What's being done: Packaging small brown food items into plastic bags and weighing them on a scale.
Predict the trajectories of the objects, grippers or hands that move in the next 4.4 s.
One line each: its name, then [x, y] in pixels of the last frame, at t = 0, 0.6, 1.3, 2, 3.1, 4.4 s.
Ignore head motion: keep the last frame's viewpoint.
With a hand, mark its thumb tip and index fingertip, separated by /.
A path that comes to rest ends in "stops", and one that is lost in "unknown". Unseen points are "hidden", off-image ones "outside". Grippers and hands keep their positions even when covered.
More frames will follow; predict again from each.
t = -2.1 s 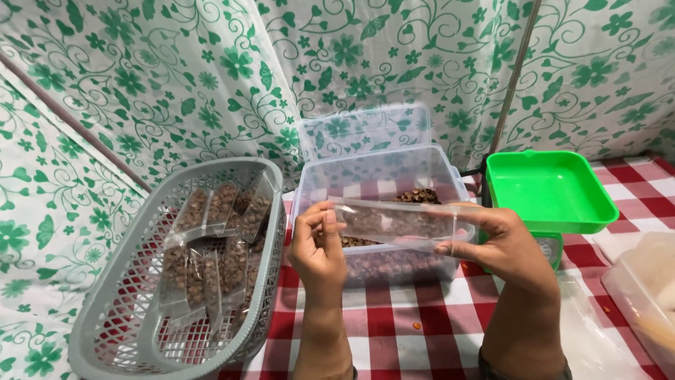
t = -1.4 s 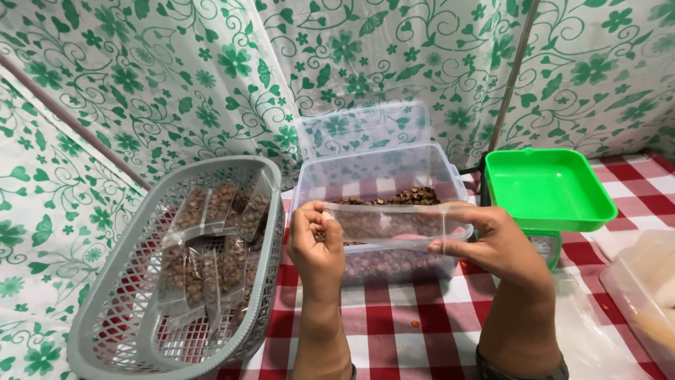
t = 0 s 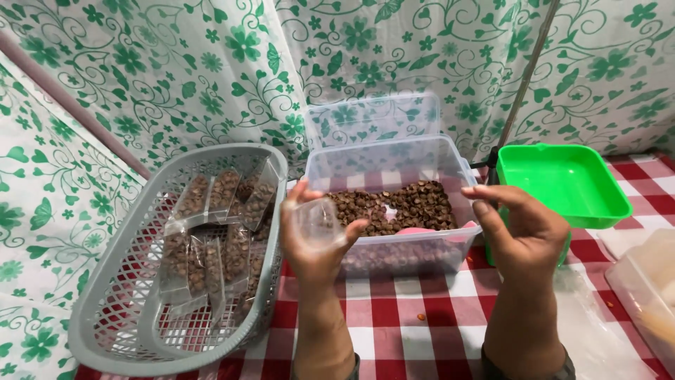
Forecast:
narrow clear plastic bag: [315, 225] [292, 238] [283, 230] [279, 224] [302, 218] [311, 215]
left hand: [365, 225]/[307, 187] [353, 253]/[270, 190] [337, 247]/[268, 183] [322, 238]/[270, 179] [357, 231]/[294, 178] [362, 224]/[299, 177]
right hand: [476, 202]/[477, 190] [410, 218]/[418, 180] [416, 212]/[414, 202] [388, 223]/[383, 228] [390, 215]/[385, 221] [391, 217]/[388, 221]

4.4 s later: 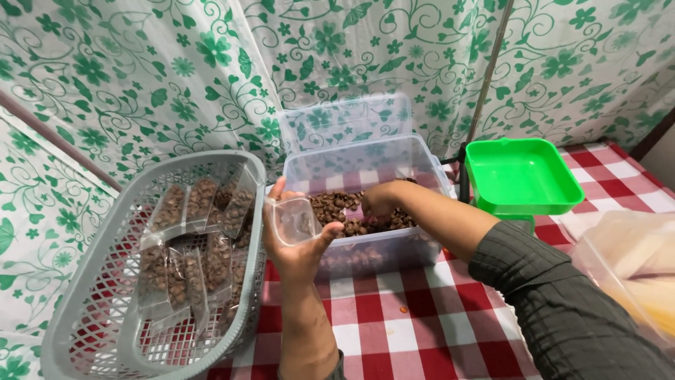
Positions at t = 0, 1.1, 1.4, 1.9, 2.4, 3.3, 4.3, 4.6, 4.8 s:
narrow clear plastic bag: [294, 220] [345, 176] [371, 180] [361, 181] [346, 196] [316, 202] stops
pink plastic scoop: hidden [416, 143] [412, 143] [402, 120] [430, 71] [367, 206] [346, 234] stops
left hand: [344, 225]/[280, 183] [368, 190]/[339, 156] [391, 207]/[362, 170] [395, 187]/[364, 163] [380, 177]/[335, 148] [350, 208]/[311, 181] [344, 209]/[306, 185] stops
right hand: [373, 215]/[370, 219] [451, 134]/[449, 146] [443, 132]/[451, 143] [387, 131]/[414, 124] [393, 108]/[393, 124] [373, 198]/[372, 201] [368, 227]/[364, 221] [365, 239]/[366, 234] [354, 236]/[362, 237]

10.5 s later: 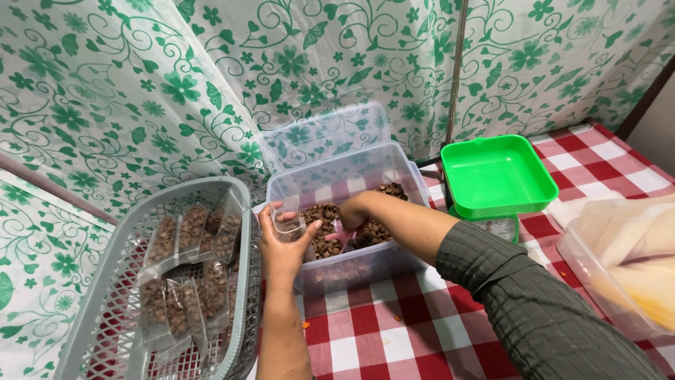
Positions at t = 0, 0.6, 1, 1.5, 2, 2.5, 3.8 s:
narrow clear plastic bag: [289, 223] [290, 223] [289, 223] [289, 224] [298, 219] [333, 206] [328, 209]
pink plastic scoop: [334, 239] [335, 239] [336, 237] [335, 226] [355, 187] [346, 174] [348, 121]
left hand: [320, 223]/[280, 205] [320, 224]/[281, 206] [321, 223]/[280, 206] [317, 224]/[280, 207] [327, 222]/[290, 202] [354, 219]/[325, 189] [353, 208]/[314, 183]
right hand: [344, 233]/[356, 234] [342, 232]/[357, 235] [343, 228]/[358, 232] [354, 223]/[360, 217] [386, 177]/[391, 180] [373, 152]/[387, 158] [336, 176]/[329, 172]

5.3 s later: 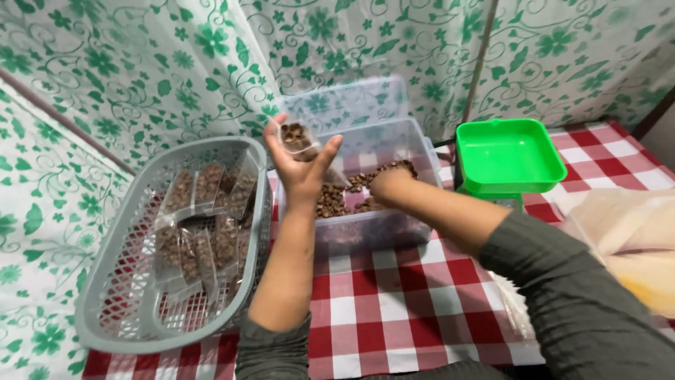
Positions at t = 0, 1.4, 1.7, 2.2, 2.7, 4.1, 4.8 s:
narrow clear plastic bag: [307, 150] [308, 141] [301, 138] [369, 170] [451, 205] [522, 146] [522, 146]
left hand: [342, 140]/[286, 117] [330, 152]/[313, 114] [321, 121]/[292, 100] [393, 157]/[360, 117] [387, 229]/[376, 169] [406, 323]/[408, 330] [410, 327]/[410, 332]
right hand: [392, 177]/[397, 175] [516, 268]/[499, 236] [505, 266]/[488, 236] [463, 246]/[453, 187] [480, 172]/[472, 157] [422, 329]/[419, 319] [427, 327]/[420, 321]

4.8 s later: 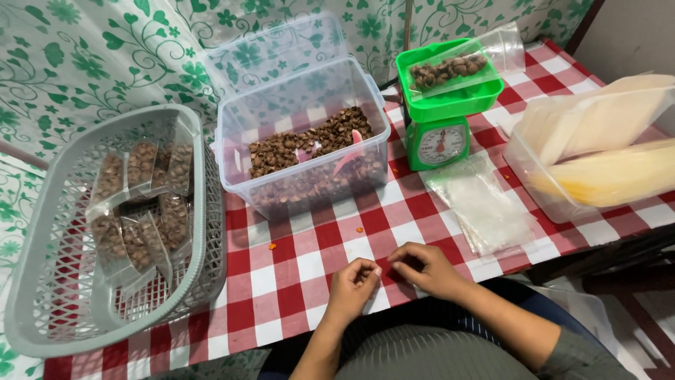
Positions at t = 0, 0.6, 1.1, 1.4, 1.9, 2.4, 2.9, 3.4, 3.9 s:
narrow clear plastic bag: [464, 65] [465, 63] [488, 34] [370, 91] [298, 179] [280, 188] [275, 186] [254, 152] [252, 112]
pink plastic scoop: [352, 148] [352, 148] [352, 148] [352, 148] hidden hidden hidden hidden [311, 76]
left hand: [380, 270]/[380, 274] [351, 273]/[352, 276] [334, 254]/[330, 264] [379, 211]/[280, 136] [336, 187]/[288, 150] [319, 194]/[268, 152] [315, 193]/[264, 151] [303, 164]/[247, 110] [285, 89]/[225, 50]
right hand: [396, 265]/[389, 262] [518, 34]/[530, 34] outside [396, 63]/[407, 44] [304, 149]/[308, 138] [340, 149]/[339, 132] [333, 165]/[334, 156] [325, 166]/[326, 162] [343, 65]/[348, 72]

